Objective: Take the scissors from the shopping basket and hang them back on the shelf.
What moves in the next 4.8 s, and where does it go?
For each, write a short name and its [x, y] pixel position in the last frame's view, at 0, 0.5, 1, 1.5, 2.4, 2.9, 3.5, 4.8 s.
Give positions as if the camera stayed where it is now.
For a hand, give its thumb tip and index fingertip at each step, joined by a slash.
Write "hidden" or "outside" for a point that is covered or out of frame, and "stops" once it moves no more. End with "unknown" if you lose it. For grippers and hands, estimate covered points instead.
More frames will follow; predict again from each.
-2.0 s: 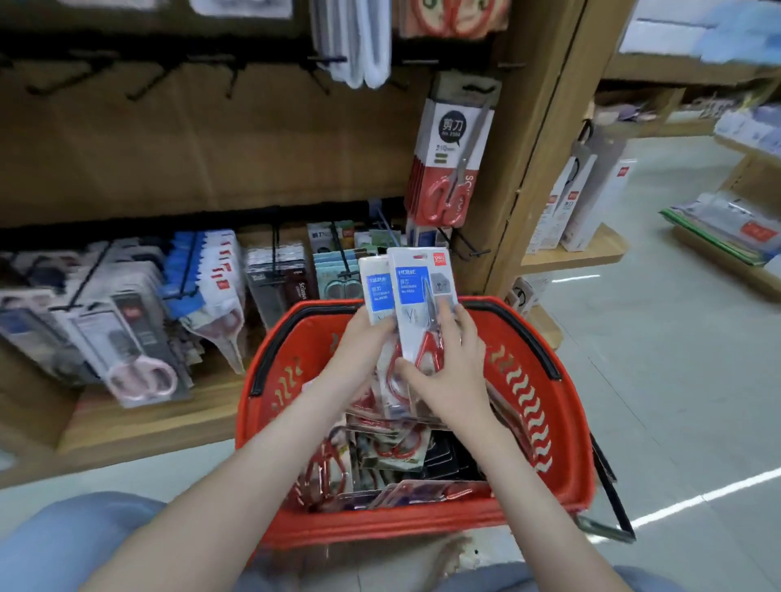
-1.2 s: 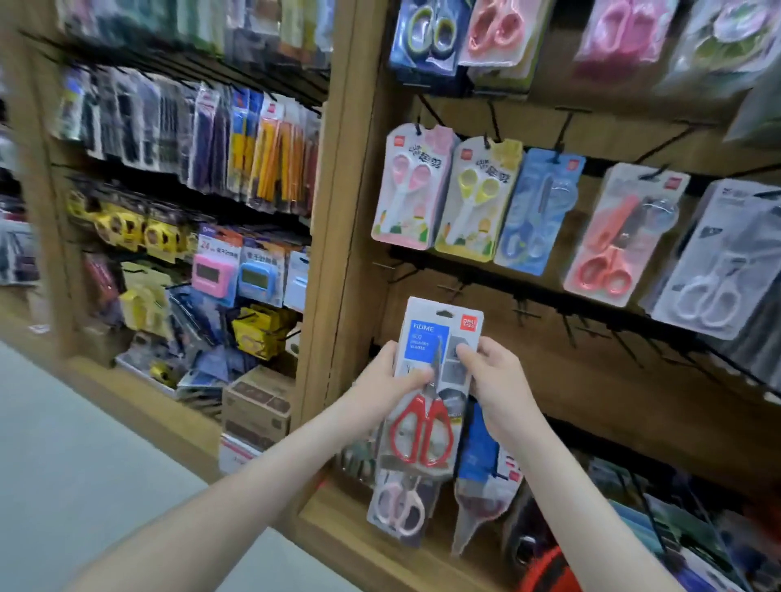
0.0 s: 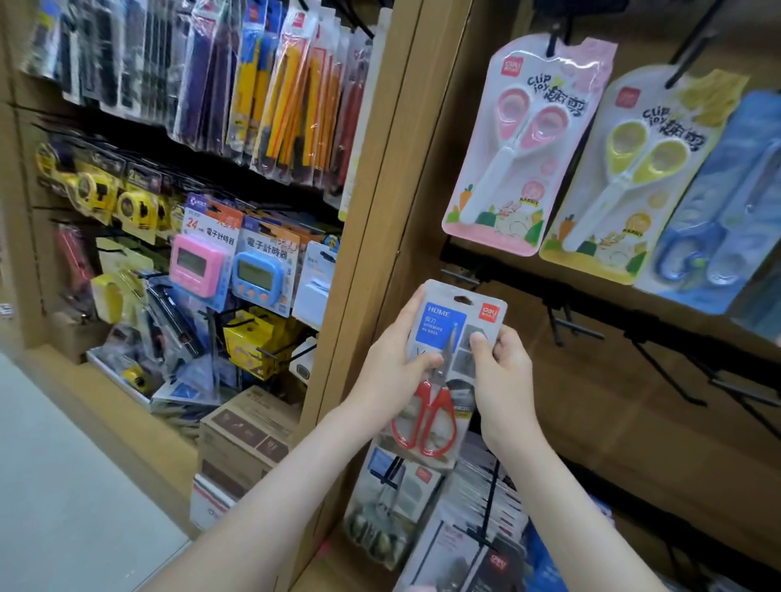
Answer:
packaged red-handled scissors: [444, 372] [452, 349] [445, 347] [445, 347] [445, 347] [445, 347] [445, 347] hidden
packaged red-handled scissors: hidden hidden hidden hidden outside outside outside [434, 366]
left hand: [439, 350]/[426, 283] [447, 338]/[451, 284] [531, 437]/[517, 370] outside outside outside outside [460, 365]/[425, 285]
right hand: [478, 327]/[471, 323] [470, 340]/[480, 288] [550, 485]/[577, 426] outside outside outside outside [472, 351]/[463, 349]

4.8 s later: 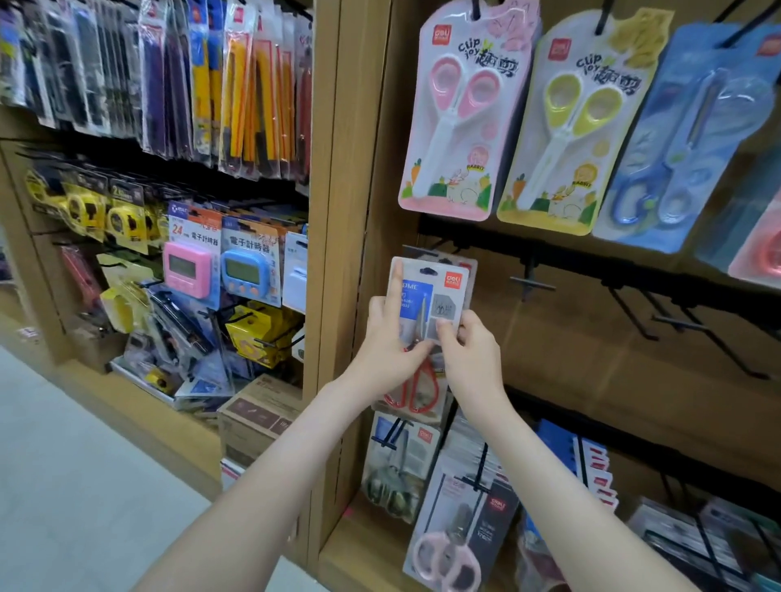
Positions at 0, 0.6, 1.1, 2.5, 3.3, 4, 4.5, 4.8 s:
packaged red-handled scissors: [421, 336] [434, 306] [429, 316] [429, 316] [429, 316] hidden hidden hidden
packaged red-handled scissors: hidden hidden hidden outside [574, 514] [423, 342] [438, 319] [432, 287]
packaged red-handled scissors: hidden hidden hidden outside [429, 458] [339, 374] [373, 364] [451, 378]
left hand: [436, 331]/[392, 260] [471, 355]/[438, 295] outside outside [432, 445]/[439, 449] [315, 354]/[330, 352] [356, 341]/[366, 341] [443, 350]/[451, 346]
right hand: [445, 317]/[438, 316] [543, 409]/[543, 402] outside outside [587, 488]/[574, 476] [439, 333]/[433, 326] [443, 323]/[447, 319] [454, 358]/[494, 319]

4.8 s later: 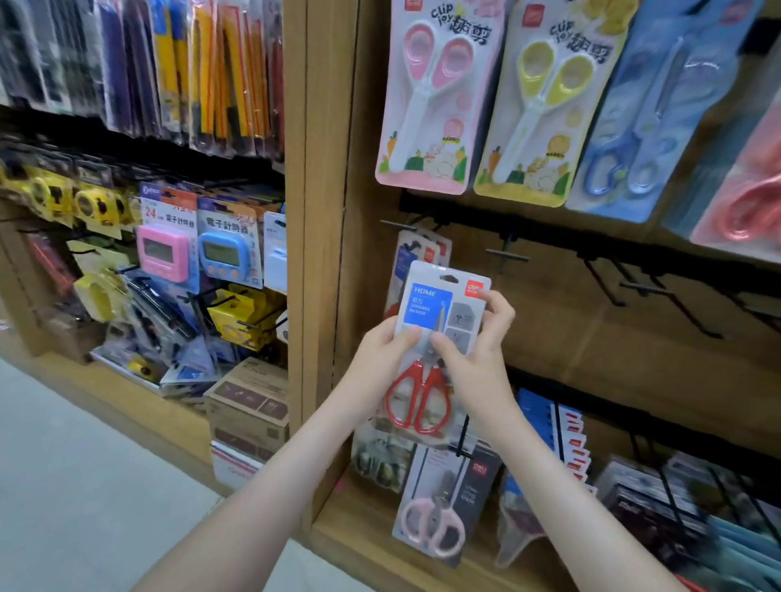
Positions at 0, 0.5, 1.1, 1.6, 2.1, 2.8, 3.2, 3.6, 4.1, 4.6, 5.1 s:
packaged red-handled scissors: [410, 262] [417, 288] stops
packaged red-handled scissors: [433, 352] [481, 346] [489, 311] [477, 295] [477, 295] [477, 295] [477, 295] [477, 295] [477, 295] [477, 295] hidden
packaged red-handled scissors: hidden hidden hidden outside outside outside outside outside [546, 399] [490, 349] [495, 318]
left hand: [423, 324]/[431, 320] [438, 304]/[403, 246] [450, 301]/[405, 243] outside/[679, 535] outside outside outside outside/[762, 497] [561, 412]/[519, 316] [510, 360]/[472, 280] [500, 334]/[478, 268]
right hand: [434, 331]/[470, 291] [502, 316]/[514, 261] [505, 309]/[520, 256] outside outside outside outside outside [571, 361]/[551, 354] [518, 316]/[508, 317] [517, 305]/[521, 309]

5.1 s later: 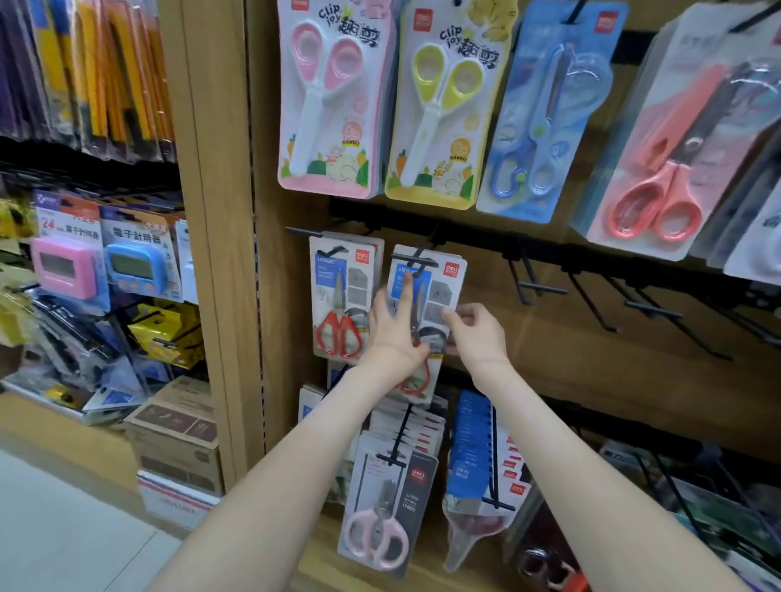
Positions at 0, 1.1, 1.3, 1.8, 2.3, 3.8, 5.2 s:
packaged red-handled scissors: [421, 321] [439, 332] hidden hidden hidden hidden hidden
packaged red-handled scissors: hidden outside outside outside outside [410, 342] [410, 314]
left hand: [429, 337]/[405, 272] outside outside outside outside [399, 333]/[376, 270] outside
right hand: [443, 307]/[449, 310] outside outside outside outside [412, 348]/[434, 288] outside

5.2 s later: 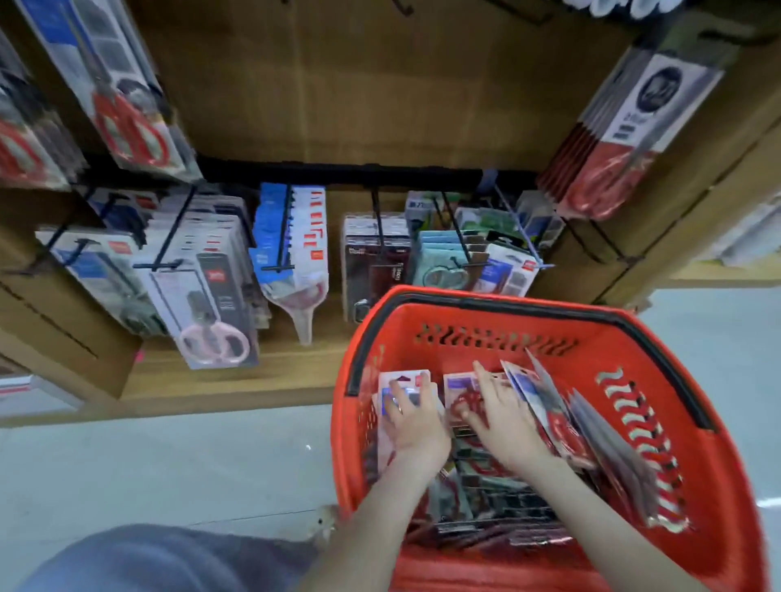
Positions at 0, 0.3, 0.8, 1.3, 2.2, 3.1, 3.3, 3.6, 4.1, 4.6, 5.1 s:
packaged red-handled scissors: [403, 425] [409, 428] [445, 378] [334, 283] [67, 127] [75, 51] stops
packaged red-handled scissors: hidden hidden hidden hidden hidden hidden hidden hidden [587, 422] [576, 453] [593, 429]
left hand: [437, 416]/[421, 368] [440, 420]/[406, 374] [466, 388]/[436, 317] [300, 249]/[311, 241] outside [533, 376]/[538, 312] [559, 426]/[573, 372] [562, 438]/[589, 392] [517, 429]/[574, 418] [544, 430]/[564, 403] [569, 416]/[539, 340]
right hand: [463, 404]/[477, 359] [429, 381]/[431, 361] [487, 330]/[484, 328] [380, 231]/[365, 231] [70, 28]/[104, 80] [575, 403]/[602, 373] [582, 456]/[629, 409] [599, 494]/[584, 428] [573, 467]/[561, 431] [553, 487]/[589, 414] [600, 418]/[598, 403]

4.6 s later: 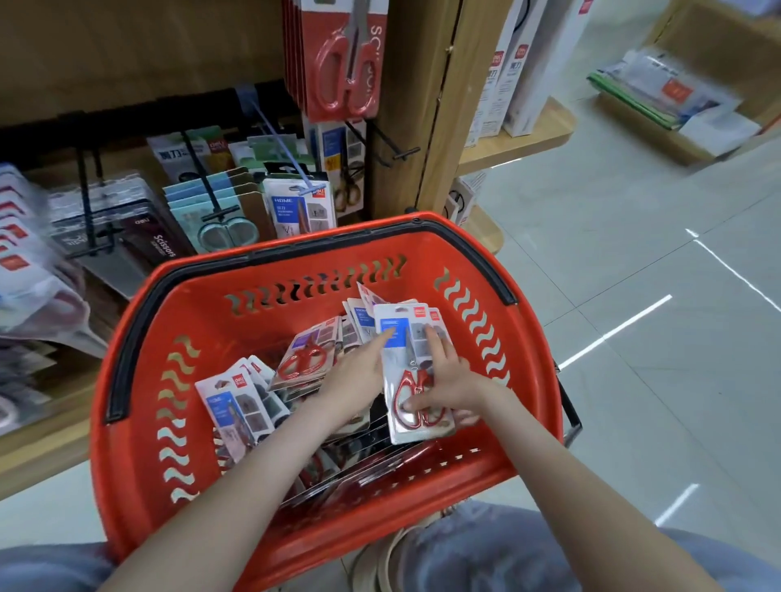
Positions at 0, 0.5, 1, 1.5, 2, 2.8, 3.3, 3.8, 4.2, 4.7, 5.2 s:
packaged red-handled scissors: [412, 370] [407, 345] [316, 294] outside hidden hidden hidden hidden hidden hidden hidden
packaged red-handled scissors: hidden hidden [269, 289] outside outside outside outside outside outside outside outside
left hand: [379, 360]/[395, 324] [387, 340]/[339, 274] [201, 265]/[231, 273] unknown
right hand: [401, 409]/[427, 325] [417, 330]/[411, 317] [336, 273]/[318, 260] outside unknown

